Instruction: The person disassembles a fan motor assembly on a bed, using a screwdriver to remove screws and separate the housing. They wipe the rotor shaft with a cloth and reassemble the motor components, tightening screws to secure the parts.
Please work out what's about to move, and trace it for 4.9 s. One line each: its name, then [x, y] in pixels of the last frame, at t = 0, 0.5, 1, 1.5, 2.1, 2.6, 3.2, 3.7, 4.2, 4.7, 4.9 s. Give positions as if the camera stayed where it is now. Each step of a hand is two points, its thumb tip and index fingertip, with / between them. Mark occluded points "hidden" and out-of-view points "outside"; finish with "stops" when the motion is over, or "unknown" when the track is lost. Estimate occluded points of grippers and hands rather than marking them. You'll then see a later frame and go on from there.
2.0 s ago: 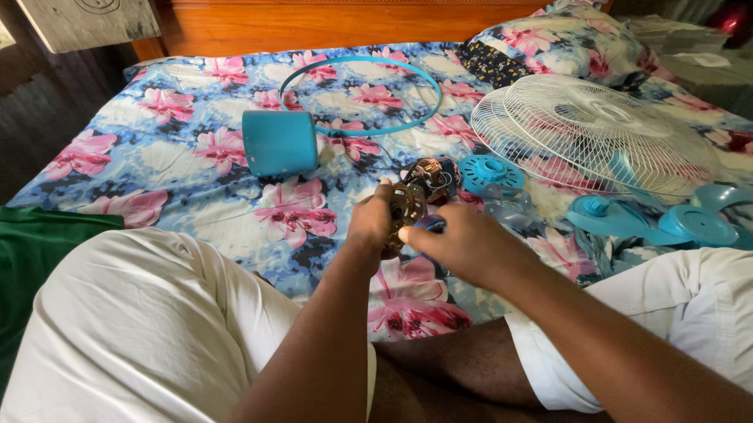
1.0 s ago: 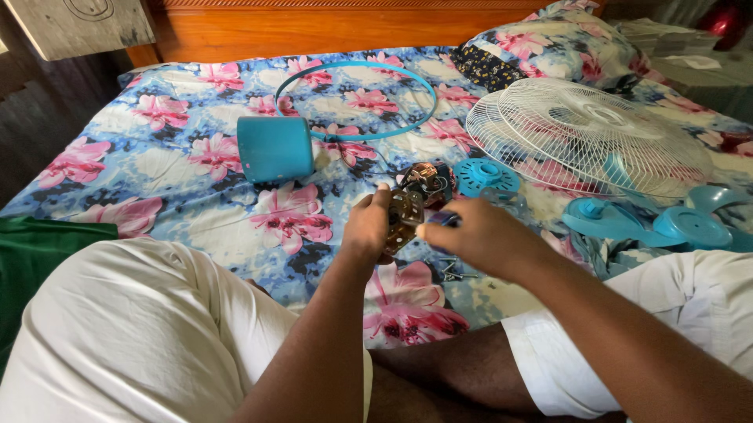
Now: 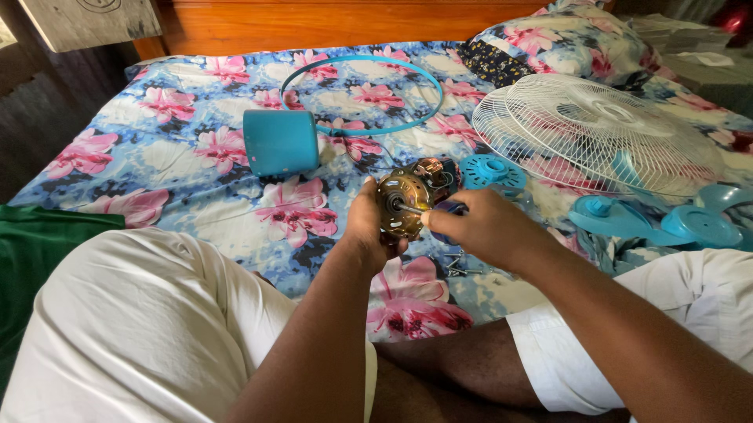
brass-colored motor end housing: [402, 207] [402, 209] [381, 196] [374, 158] [373, 159] [355, 183] [370, 195] [383, 175] [384, 168] [371, 171] [365, 176]
blue rotor with steel shaft: [448, 214] [450, 217] [451, 213] [473, 216] [426, 242] hidden hidden hidden hidden hidden hidden
purple toothbrush: hidden hidden hidden hidden hidden hidden hidden hidden [527, 201] [463, 174] [431, 188]
left hand: [368, 178]/[401, 196] [371, 181]/[406, 198] [342, 174]/[380, 180] [405, 181]/[350, 143] [404, 179]/[352, 155] [325, 174]/[351, 181] [347, 181]/[379, 187] [341, 172]/[395, 168] [342, 161]/[389, 150] [346, 175]/[373, 147] [343, 181]/[372, 153]
right hand: [429, 221]/[436, 222] [429, 220]/[441, 232] [432, 214]/[439, 225] [463, 197]/[471, 219] [410, 241]/[422, 255] [414, 233]/[408, 233] [540, 212]/[542, 218] [500, 233]/[501, 220] [536, 207]/[551, 211] [486, 187]/[476, 182] [460, 207]/[435, 181]

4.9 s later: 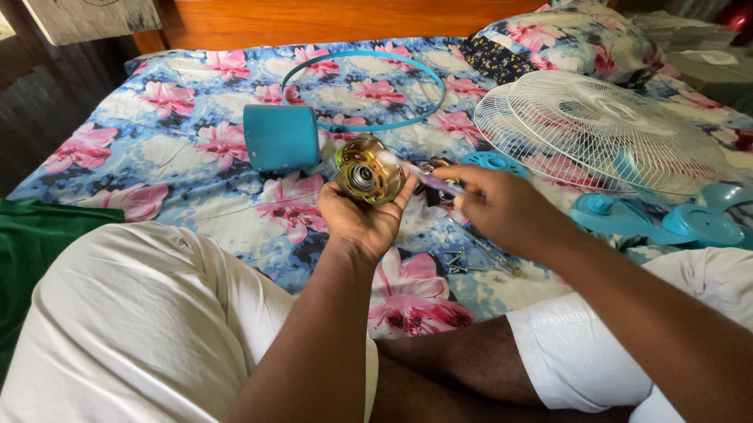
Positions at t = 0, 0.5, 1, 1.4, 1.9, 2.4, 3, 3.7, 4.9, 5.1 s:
brass-colored motor end housing: [368, 170] [372, 180] [368, 173] [367, 175] [370, 172] [381, 171] [398, 185] [378, 173] [384, 177] [387, 179]
purple toothbrush: [435, 183] [406, 217] [397, 220] [439, 201] [440, 189] [433, 192] [414, 227] [446, 187] [427, 209] [437, 197]
left hand: [346, 176]/[375, 147] [338, 168]/[373, 156] [343, 161]/[362, 150] [343, 167]/[373, 149] [311, 169]/[380, 143] [342, 162]/[392, 147] [375, 159]/[399, 154] [345, 163]/[382, 142] [351, 168]/[386, 150] [354, 165]/[392, 148]
right hand: [464, 203]/[439, 176] [426, 247]/[418, 222] [431, 233]/[415, 222] [467, 224]/[442, 198] [457, 208]/[439, 185] [444, 214]/[429, 185] [418, 243]/[393, 232] [462, 209]/[435, 173] [468, 235]/[427, 208] [459, 217]/[430, 190]

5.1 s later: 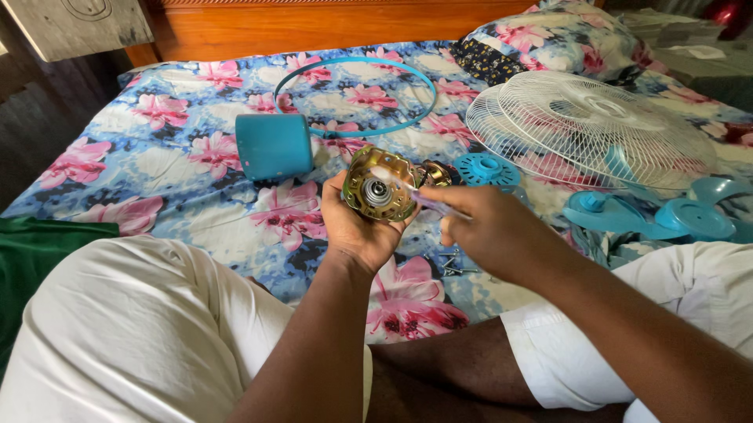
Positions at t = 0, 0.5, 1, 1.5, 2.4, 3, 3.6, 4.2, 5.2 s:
brass-colored motor end housing: [379, 186] [380, 188] [386, 191] [374, 183] [379, 186] [384, 190] [393, 200] [394, 206] [389, 206]
purple toothbrush: [428, 203] [419, 219] [438, 220] [452, 194] [424, 216] [448, 196] [498, 173] [447, 227] [443, 230]
left hand: [346, 173]/[384, 155] [347, 176]/[384, 159] [354, 161]/[375, 150] [341, 163]/[358, 138] [347, 166]/[365, 145] [351, 178]/[385, 161] [362, 178]/[390, 172] stops
right hand: [450, 223]/[422, 196] [454, 248]/[420, 220] [465, 255]/[432, 221] [483, 205]/[461, 191] [448, 243]/[417, 215] [466, 209]/[464, 211] [519, 181]/[511, 178] [463, 234]/[468, 251] [456, 214]/[423, 231]

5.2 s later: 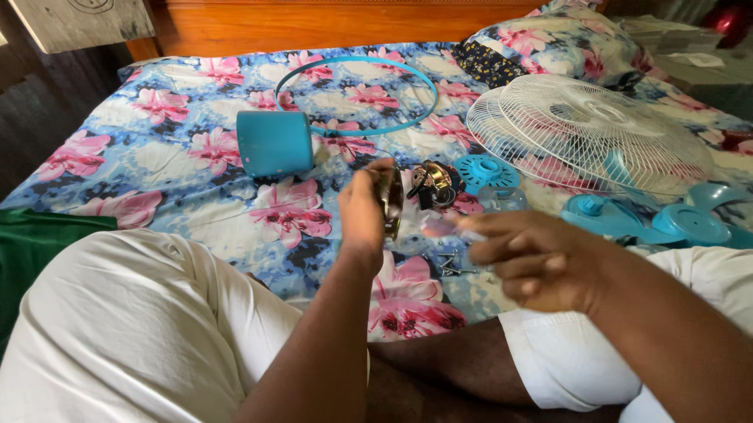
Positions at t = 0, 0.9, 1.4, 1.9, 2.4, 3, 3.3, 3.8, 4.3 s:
brass-colored motor end housing: [389, 202] [395, 203] [392, 189] [396, 190] [392, 188] [390, 182] [387, 180] [378, 181] [380, 184]
purple toothbrush: [445, 226] [425, 227] [474, 195] [472, 204] [460, 201] [447, 188] [405, 225] [416, 218] [431, 205]
left hand: [369, 172]/[394, 163] [365, 186]/[395, 181] [341, 167]/[382, 171] [357, 166]/[390, 181] [358, 168]/[388, 167] [338, 171]/[383, 160] [340, 173]/[377, 164] [332, 174]/[368, 160] [334, 176]/[372, 161]
right hand: [458, 210]/[424, 227] [435, 230]/[418, 220] [487, 189]/[488, 204] [480, 196]/[474, 207] [472, 201]/[452, 193] [464, 202]/[447, 186] [418, 240]/[400, 216] [430, 231]/[420, 206] [440, 220]/[429, 200]

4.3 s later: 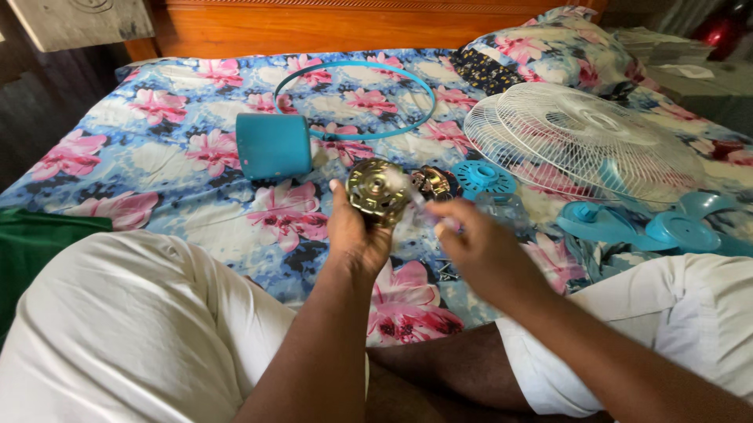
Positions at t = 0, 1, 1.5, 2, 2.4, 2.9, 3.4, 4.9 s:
brass-colored motor end housing: [378, 190] [382, 194] [399, 207] [398, 214] [439, 252] [437, 263] [415, 261] [423, 294]
blue rotor with steel shaft: hidden hidden hidden hidden [365, 235] [365, 235] [360, 210] [384, 204]
purple toothbrush: [428, 211] [429, 196] [440, 213] [411, 242] [507, 185] hidden hidden [427, 212]
left hand: [332, 182]/[369, 167] [336, 178]/[377, 174] [368, 172]/[384, 185] [366, 173]/[390, 194] [433, 199]/[451, 218] [427, 215]/[433, 230] [381, 209]/[348, 215] [356, 170]/[398, 185]
right hand: [437, 226]/[426, 207] [441, 225]/[433, 205] [445, 228]/[437, 211] [424, 256]/[411, 241] [511, 200]/[502, 200] [491, 234]/[496, 235] [420, 278]/[428, 275] [435, 215]/[416, 203]

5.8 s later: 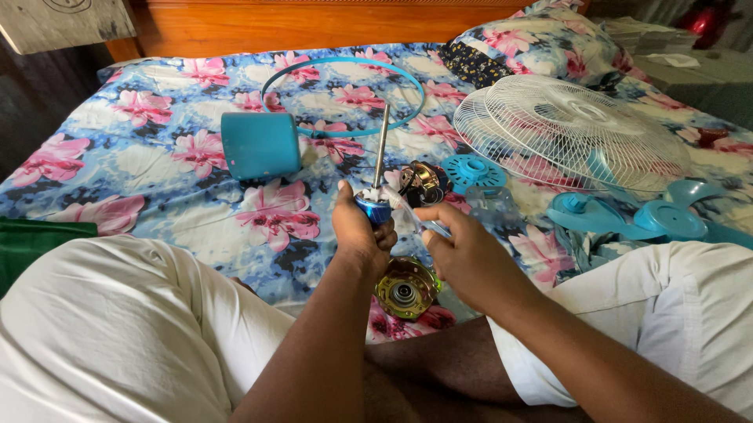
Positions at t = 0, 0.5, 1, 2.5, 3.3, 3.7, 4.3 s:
blue rotor with steel shaft: [374, 207] [408, 214] [415, 220] [418, 222] [412, 219] [394, 215] [398, 216]
purple toothbrush: [424, 222] [457, 189] [451, 207] [452, 200] [460, 190] [459, 217] [462, 228]
left hand: [339, 179]/[378, 195] [383, 182]/[422, 202] [398, 179]/[434, 208] [398, 179]/[434, 211] [392, 187]/[429, 210] [379, 192]/[406, 199] [370, 181]/[413, 198]
right hand: [416, 231]/[408, 208] [433, 202]/[445, 218] [427, 221]/[439, 225] [436, 210]/[440, 228] [447, 192]/[445, 210] [459, 212]/[448, 214] [472, 239]/[453, 222]

